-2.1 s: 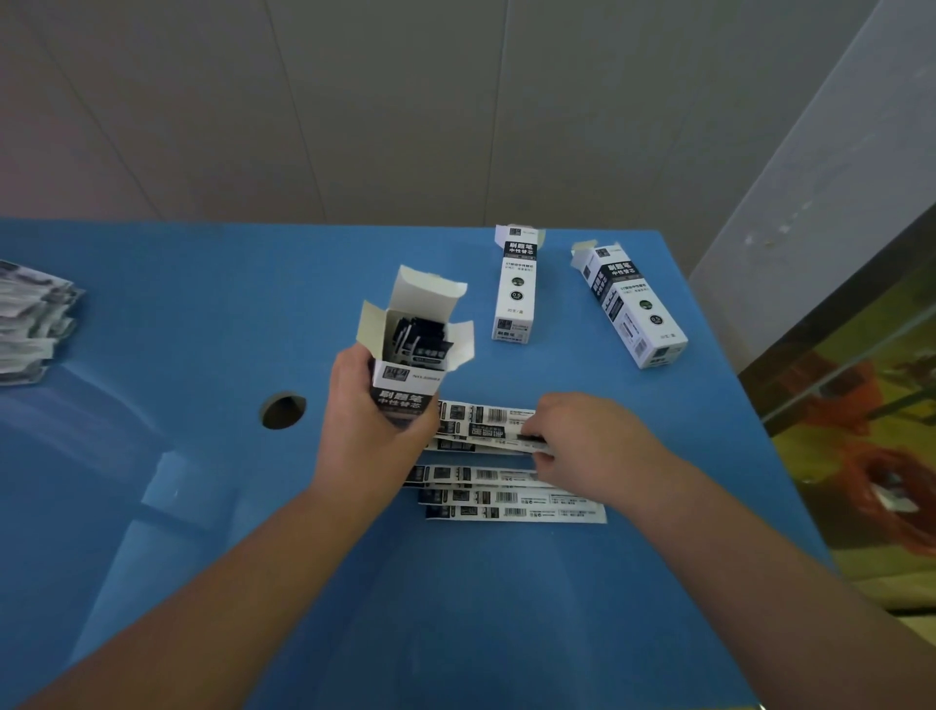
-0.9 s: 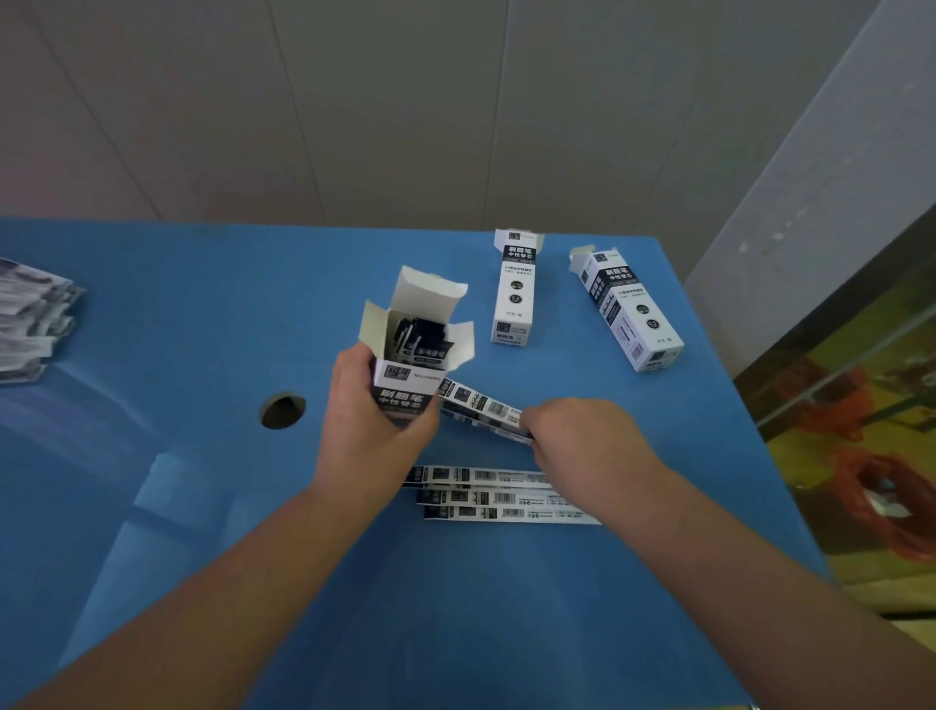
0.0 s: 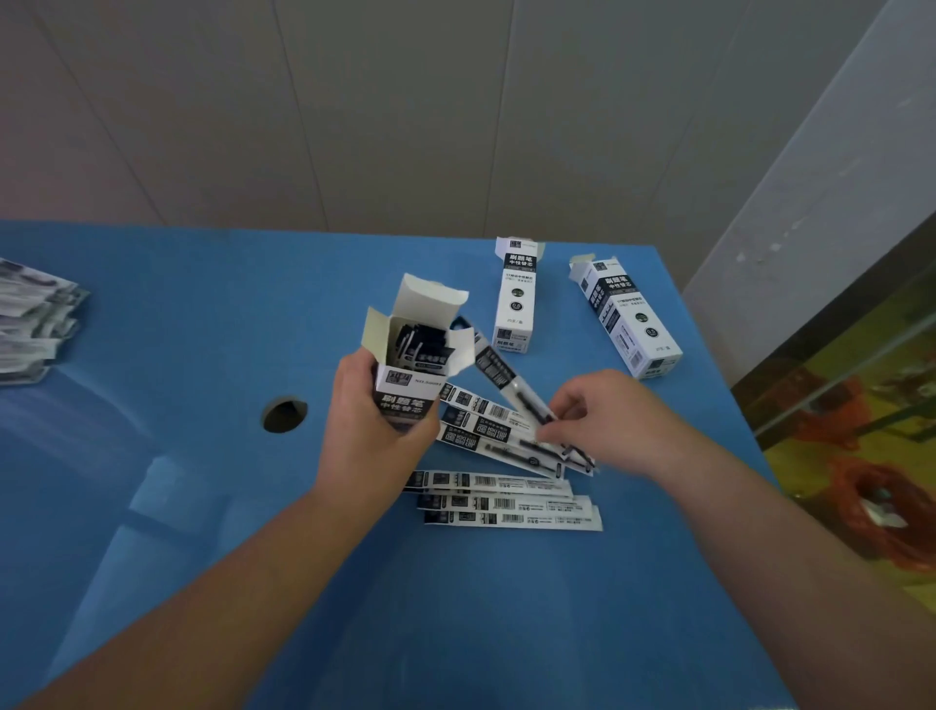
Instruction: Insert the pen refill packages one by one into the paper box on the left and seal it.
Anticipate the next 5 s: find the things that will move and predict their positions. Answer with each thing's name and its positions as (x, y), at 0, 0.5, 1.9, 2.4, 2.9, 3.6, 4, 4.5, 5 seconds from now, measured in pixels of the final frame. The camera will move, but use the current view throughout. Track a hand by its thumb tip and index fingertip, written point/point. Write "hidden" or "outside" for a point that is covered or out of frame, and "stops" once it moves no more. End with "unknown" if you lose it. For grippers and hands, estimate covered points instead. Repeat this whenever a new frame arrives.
pair of pen refill packages: (512, 385) (550, 333) (518, 410) (522, 416) (541, 347) (540, 214) (458, 290) (438, 329) (420, 348)
left hand: (438, 405)/(407, 368) (438, 407)/(408, 367) (437, 406)/(408, 368) (439, 407)/(408, 370) (437, 404)/(407, 364) (438, 402)/(415, 362) (438, 405)/(426, 370) (437, 403)/(418, 362) (436, 403)/(411, 366)
right hand: (533, 435)/(551, 429) (531, 384)/(535, 387) (537, 438)/(537, 427) (546, 438)/(552, 441) (553, 405)/(557, 399) (458, 317)/(456, 287) (428, 362)/(444, 343) (427, 333)/(423, 321) (420, 336)/(417, 343)

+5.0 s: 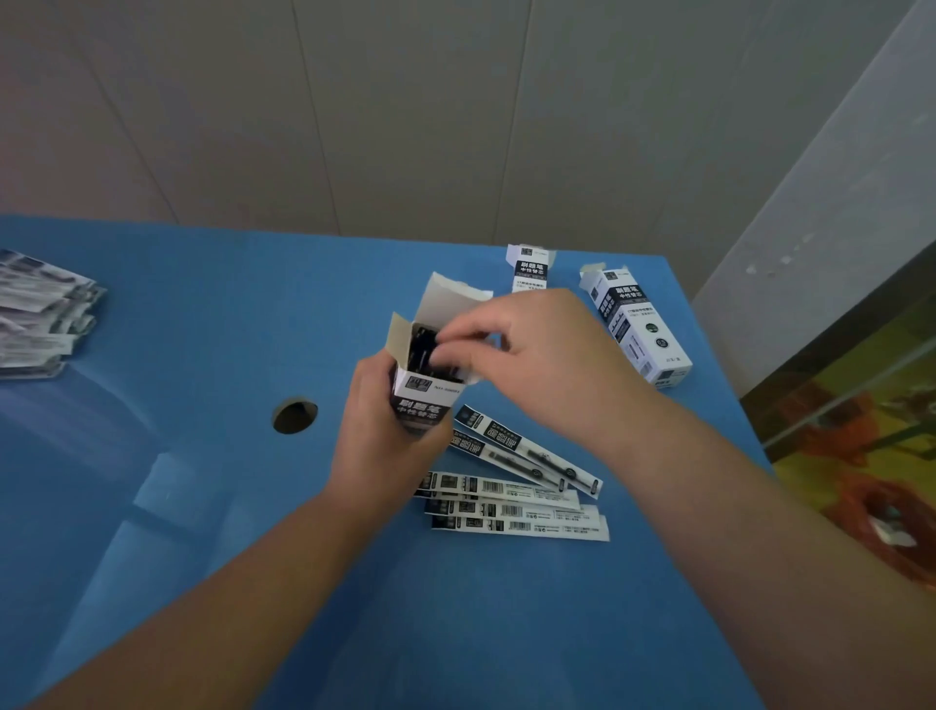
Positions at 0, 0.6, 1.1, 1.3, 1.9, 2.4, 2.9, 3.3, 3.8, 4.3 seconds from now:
pair of pen refill packages: (521, 452) (496, 434) (507, 423) (528, 400) (596, 232) (483, 253) (447, 277) (452, 326) (439, 358) (449, 352)
right hand: (435, 342)/(431, 349) (512, 448)/(520, 453) (537, 431)/(542, 444) (534, 400)/(543, 425) (569, 272)/(552, 263) (462, 304)/(455, 315) (427, 332)/(417, 330) (433, 328)/(433, 316) (437, 364)/(424, 363) (435, 366)/(464, 370)

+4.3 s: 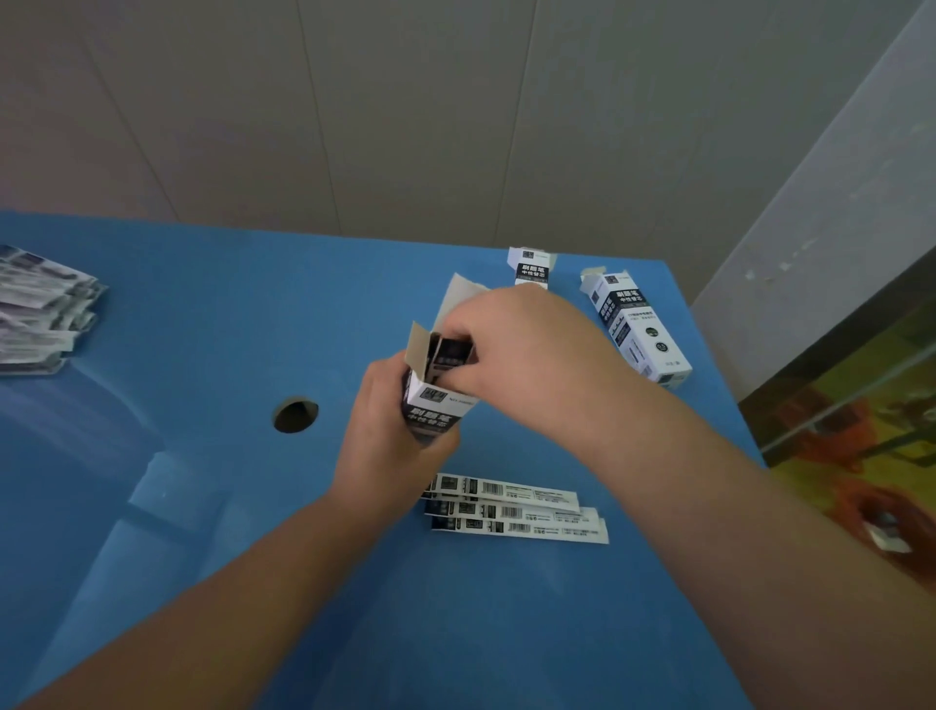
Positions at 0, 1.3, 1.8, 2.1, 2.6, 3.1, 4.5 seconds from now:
white and black paper box: (436, 394) (432, 388) (434, 387) (430, 388) (434, 397) (434, 390) (406, 390)
pair of pen refill packages: (500, 492) (504, 450) (605, 333) (584, 264) (473, 301) (452, 339) hidden
left hand: (451, 416)/(441, 374) (450, 415)/(429, 370) (450, 415)/(427, 376) (446, 411)/(425, 375) (448, 415)/(443, 374) (448, 417)/(440, 373) (417, 404)/(374, 316)
right hand: (438, 367)/(467, 371) (507, 461)/(540, 473) (560, 368)/(568, 357) (501, 322)/(504, 315) (421, 371)/(442, 357) (436, 351)/(444, 345) (410, 355)/(415, 326)

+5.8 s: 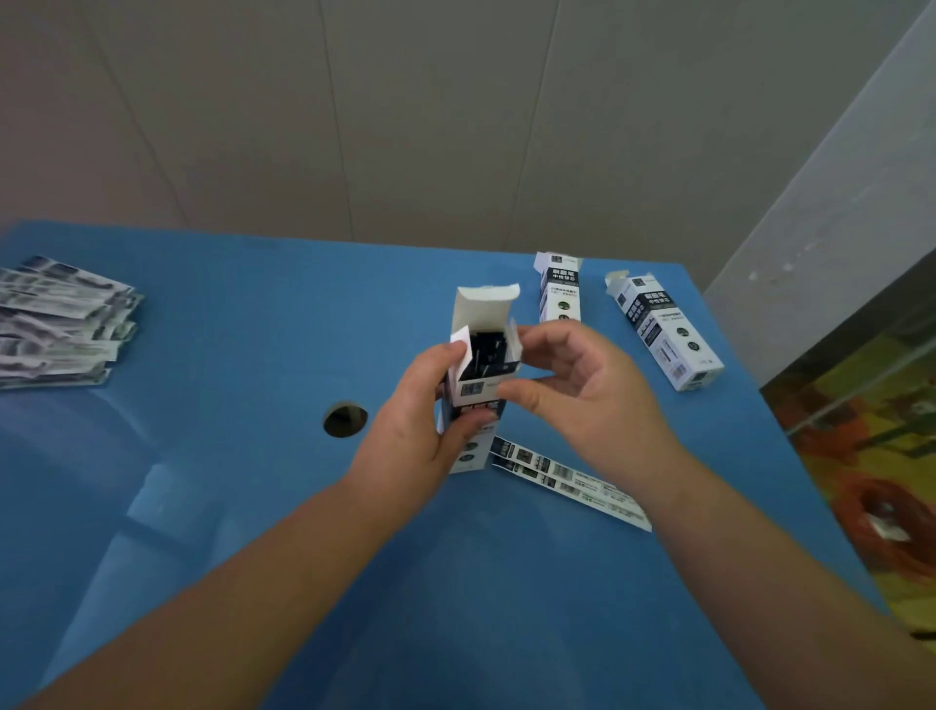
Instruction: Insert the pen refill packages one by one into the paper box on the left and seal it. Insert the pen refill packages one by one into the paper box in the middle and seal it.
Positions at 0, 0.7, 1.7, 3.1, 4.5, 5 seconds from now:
white and black paper box: (478, 395) (479, 392) (476, 393) (474, 389) (459, 257) (459, 257)
left hand: (485, 414)/(465, 352) (486, 411)/(456, 331) (484, 412)/(473, 352) (468, 412)/(453, 329) (441, 318)/(391, 278) (582, 338)/(537, 297)
right hand: (498, 392)/(511, 354) (478, 365)/(461, 326) (475, 353)/(491, 343) (485, 396)/(491, 334) (502, 284)/(514, 242) (645, 341)/(662, 292)

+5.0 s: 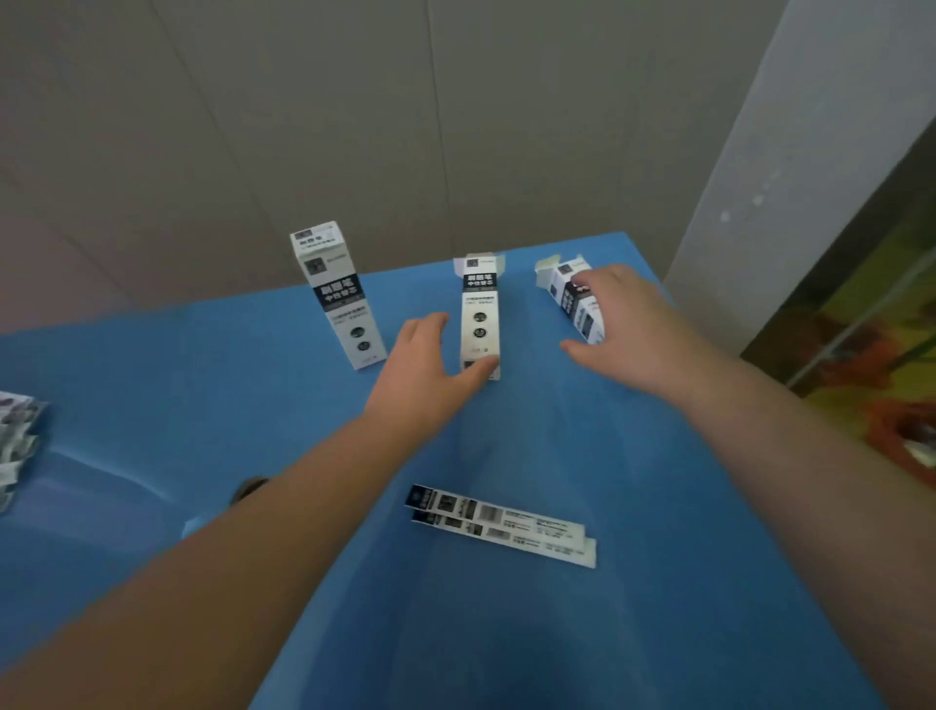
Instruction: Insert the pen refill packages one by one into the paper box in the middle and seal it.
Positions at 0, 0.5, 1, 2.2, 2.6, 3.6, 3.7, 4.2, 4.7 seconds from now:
white and black paper box: (480, 318) (483, 319) (481, 338) (310, 509) (331, 523) (481, 414) (495, 396) (511, 347) (524, 360)
pair of pen refill packages: (500, 526) (500, 526) (500, 526) (514, 450) (374, 454) hidden hidden hidden hidden
left hand: (492, 357)/(445, 317) (500, 311)/(488, 306) (518, 351)/(459, 304) (325, 561)/(275, 491) (356, 567)/(289, 509) (484, 465)/(480, 413) (492, 449)/(491, 396) (509, 417)/(503, 363) (430, 452)/(401, 390)
right hand: (563, 346)/(576, 284) (678, 370)/(690, 314) (537, 448)/(551, 394) (469, 463)/(465, 468) (319, 487)/(310, 477) (460, 437)/(468, 381) (481, 418)/(490, 380) (517, 404)/(511, 361) (531, 486)/(541, 458)

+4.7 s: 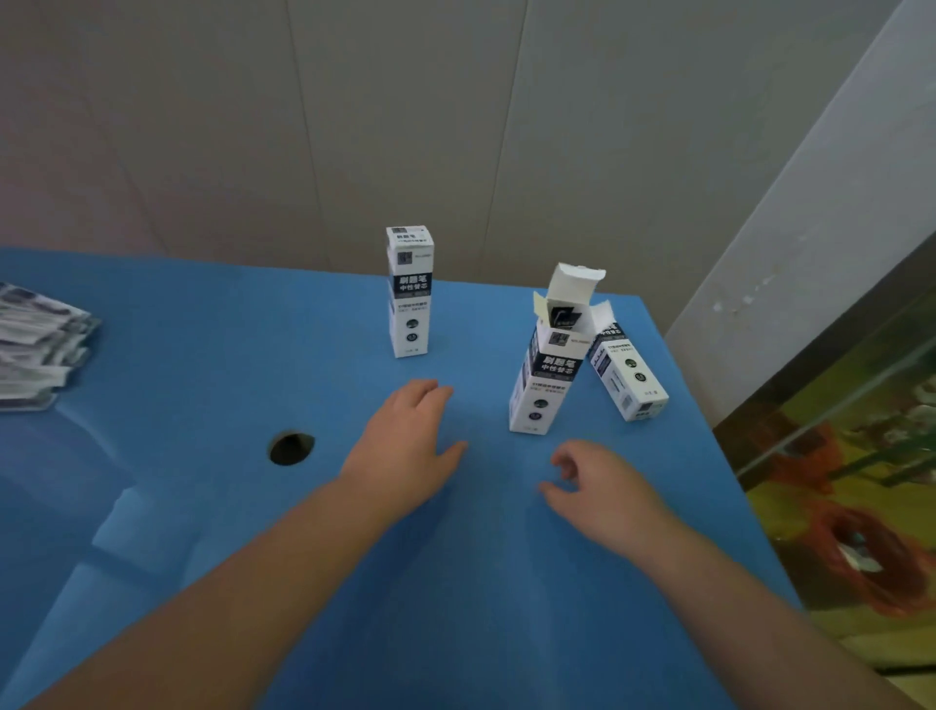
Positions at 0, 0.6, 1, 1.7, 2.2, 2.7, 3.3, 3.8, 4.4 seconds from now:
bundle of pen refill packages: (29, 372) (29, 372) (29, 372) (29, 372) (29, 372) (29, 372) (24, 372) (9, 372) outside
left hand: (461, 437)/(442, 380) (330, 472)/(328, 406) (225, 552)/(218, 472) outside outside outside outside/(5, 348) outside outside
right hand: (541, 485)/(551, 465) (453, 488)/(467, 426) (377, 508)/(392, 435) (33, 438)/(71, 374) outside/(31, 347) (27, 397)/(64, 342) (58, 397)/(99, 348) (50, 402)/(91, 351) (39, 407)/(83, 353)

